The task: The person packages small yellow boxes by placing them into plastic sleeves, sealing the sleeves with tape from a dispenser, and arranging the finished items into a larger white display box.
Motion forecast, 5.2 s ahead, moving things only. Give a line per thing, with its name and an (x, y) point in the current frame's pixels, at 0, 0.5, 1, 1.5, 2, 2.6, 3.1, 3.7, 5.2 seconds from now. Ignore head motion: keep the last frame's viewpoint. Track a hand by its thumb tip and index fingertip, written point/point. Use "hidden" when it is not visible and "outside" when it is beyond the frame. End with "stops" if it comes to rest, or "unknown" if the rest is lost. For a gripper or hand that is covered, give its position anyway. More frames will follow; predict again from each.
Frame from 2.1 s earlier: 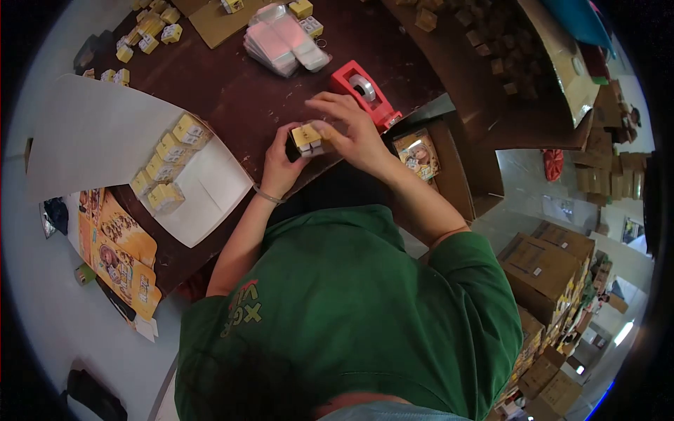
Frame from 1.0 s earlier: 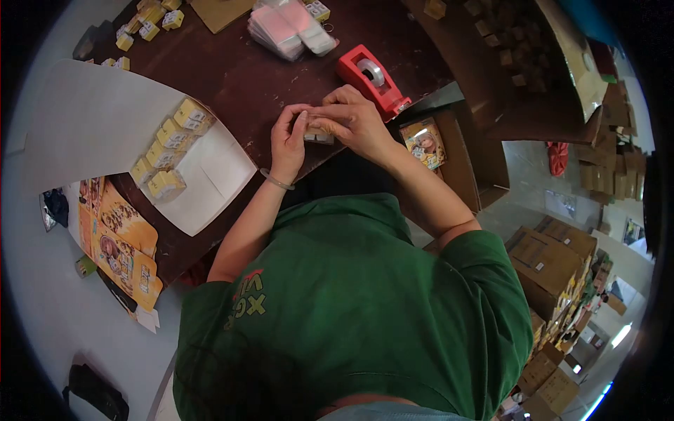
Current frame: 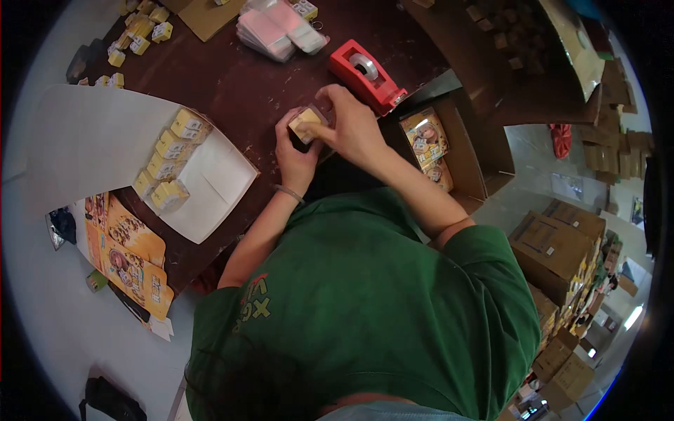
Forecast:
clear sleeve packed with yellow boxes: (306, 125) (326, 117) (366, 113) (345, 109) (344, 110) (333, 116) (361, 110) (363, 111) (181, 179)
left hand: (324, 133)/(296, 111) (333, 124)/(330, 87) (375, 121)/(380, 100) (355, 106)/(354, 83) (343, 105)/(344, 86) (303, 98)/(310, 79) (369, 111)/(378, 92) (371, 107)/(377, 89) (247, 177)/(241, 165)
right hand: (303, 127)/(320, 104) (386, 102)/(391, 77) (397, 97)/(400, 94) (396, 110)/(393, 112) (355, 117)/(357, 96) (349, 138)/(356, 102) (396, 87)/(394, 85) (400, 119)/(396, 118) (286, 22)/(309, 8)

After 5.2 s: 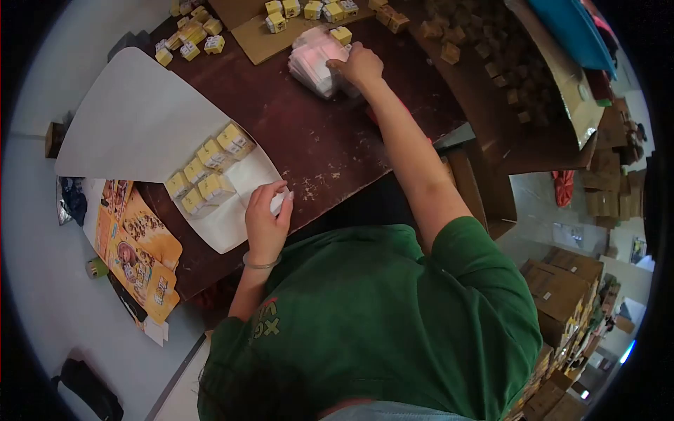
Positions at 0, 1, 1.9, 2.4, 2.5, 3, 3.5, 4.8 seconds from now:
clear plastic sleeve: (342, 76) (333, 181) (331, 223) (340, 206) (344, 183) (339, 164) (359, 165) (324, 159)
small yellow printed box: hidden hidden hidden hidden hidden hidden (419, 81) (357, 153)
left hand: (288, 197)/(284, 186) (335, 195)/(341, 175) (317, 208)/(333, 200) (344, 221)/(333, 176) (346, 202)/(334, 156) (311, 148)/(324, 150) (346, 138)/(358, 135) (292, 148)/(302, 133)
right hand: (334, 64)/(355, 54) (354, 175)/(348, 161) (336, 216)/(326, 200) (348, 211)/(338, 189) (348, 196)/(347, 161) (435, 41)/(442, 35) (420, 100)/(425, 65) (363, 176)/(369, 129)

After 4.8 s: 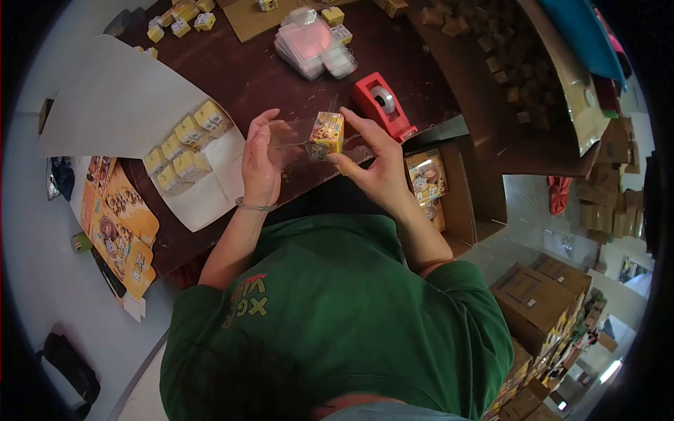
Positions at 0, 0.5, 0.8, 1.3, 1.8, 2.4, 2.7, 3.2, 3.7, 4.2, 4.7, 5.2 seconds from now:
clear plastic sleeve: (295, 140) (286, 150) (280, 156) (275, 166) (281, 180) (287, 178) (305, 197) (313, 126) (314, 125) (312, 123) (316, 125) (322, 144)
small yellow printed box: (326, 135) (311, 146) (303, 155) (298, 164) (306, 189) (283, 178) (305, 203) (313, 126) (314, 125) (314, 123) (316, 125) (323, 153)
small yellow and white cube: hidden hidden hidden hidden hidden hidden outside outside (394, 51) (412, 82) (417, 77) (321, 134)
left hand: (261, 127)/(275, 112) (249, 138)/(260, 122) (243, 143)/(256, 130) (247, 146)/(265, 139) (258, 147)/(282, 152) (266, 155)/(292, 152) (298, 202)/(324, 165) (319, 141)/(300, 119) (320, 139)/(300, 116) (319, 135)/(299, 114) (321, 140)/(304, 116) (319, 153)/(311, 123)
right hand: (332, 160)/(341, 110) (318, 171)/(325, 124) (312, 179)/(314, 134) (316, 187)/(308, 164) (322, 197)/(301, 165) (313, 207)/(297, 176) (337, 206)/(319, 201) outside (396, 68)/(396, 46) (410, 95)/(412, 80) (410, 85)/(414, 63) (329, 140)/(328, 106)

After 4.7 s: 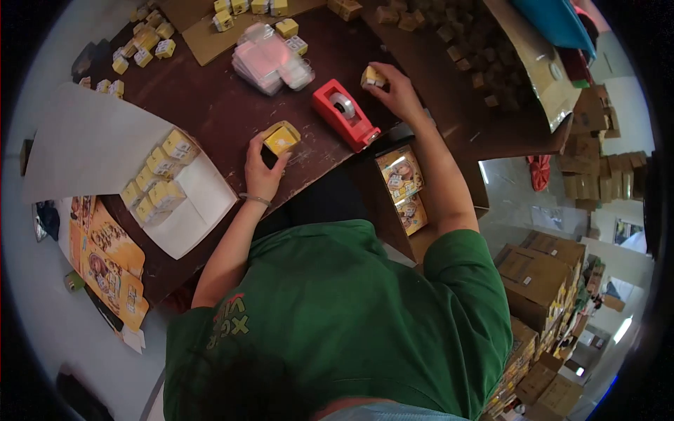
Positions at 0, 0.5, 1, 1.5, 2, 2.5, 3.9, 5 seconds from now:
clear plastic sleeve: (280, 140) (290, 157) (286, 166) (284, 162) (289, 168) (285, 164) (332, 153) (328, 162)
small yellow printed box: (280, 140) (291, 167) (285, 176) hidden hidden hidden hidden (347, 159)
small yellow and white cube: (373, 78) (279, 151) (278, 160) (279, 165) (283, 170) (283, 167) (341, 150) (320, 170)
left hand: (287, 154)/(267, 133) (287, 167)/(275, 139) (284, 152)/(285, 135) (273, 149)/(278, 136) (294, 181)/(284, 151) (300, 171)/(281, 146) (349, 157)/(355, 138) (297, 150)/(310, 138)
right hand: (369, 86)/(371, 64) (290, 155)/(285, 121) (306, 170)/(299, 153) (281, 155)/(278, 145) (279, 160)/(283, 151) (285, 154)/(293, 137) (376, 134)/(378, 129) (338, 175)/(354, 138)

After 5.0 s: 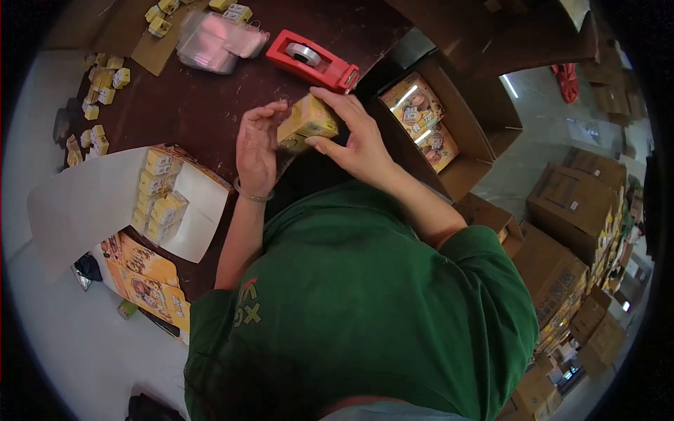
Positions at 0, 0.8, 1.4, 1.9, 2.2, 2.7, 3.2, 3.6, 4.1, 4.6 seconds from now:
clear plastic sleeve: (306, 123) (313, 101) (311, 97) (219, 155) (170, 189) stops
small yellow printed box: (316, 117) (314, 100) (310, 96) (187, 177) hidden hidden hidden hidden hidden hidden
small yellow and white cube: (292, 138) hidden hidden (229, 149) (165, 191) stops
clear plastic sleeve: hidden hidden hidden hidden hidden (221, 30) (231, 182) (248, 181) (270, 208) (274, 199)
left hand: (254, 128)/(269, 107) (311, 100)/(318, 82) (311, 100)/(310, 82) (226, 183)/(245, 168) (233, 205)/(248, 191) (250, 167)/(264, 150) (235, 190)/(247, 135) (240, 186)/(254, 153) (259, 193)/(267, 171) (288, 211)/(272, 173)
right hand: (313, 138)/(315, 90) (361, 87)/(357, 87) (321, 113)/(328, 83) (223, 182)/(195, 142) (171, 194)/(146, 188) (205, 20)/(220, 12) (229, 159)/(220, 142) (259, 193)/(250, 183) (256, 197)/(245, 192) (269, 190)/(259, 179)

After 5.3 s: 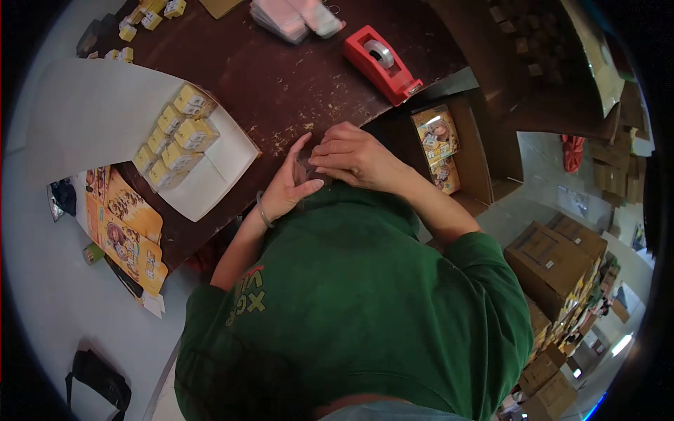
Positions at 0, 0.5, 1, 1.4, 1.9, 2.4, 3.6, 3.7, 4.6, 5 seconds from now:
clear plastic sleeve: (310, 172) (303, 143) (307, 131) (309, 122) (360, 138) (335, 159) (276, 127) (278, 130) (273, 146) (307, 107)
small yellow printed box: hidden hidden hidden hidden (371, 68) (329, 103) (300, 120) (298, 126) (266, 147) (312, 114)
left hand: (321, 183)/(310, 134) (309, 147)/(313, 107) (297, 103)/(289, 69) (275, 92)/(290, 95) (341, 71)/(368, 87) (308, 102)/(340, 118) (223, 119)/(235, 96) (228, 120)/(241, 99) (246, 127)/(270, 112) (311, 127)/(290, 83)
right hand: (324, 172)/(315, 162) (315, 144)/(304, 137) (313, 127)/(294, 68) (498, 17)/(506, 8) (383, 63)/(356, 45) (353, 131)/(321, 75) (313, 144)/(304, 92) (313, 149)/(304, 99) (302, 173)/(278, 151) outside

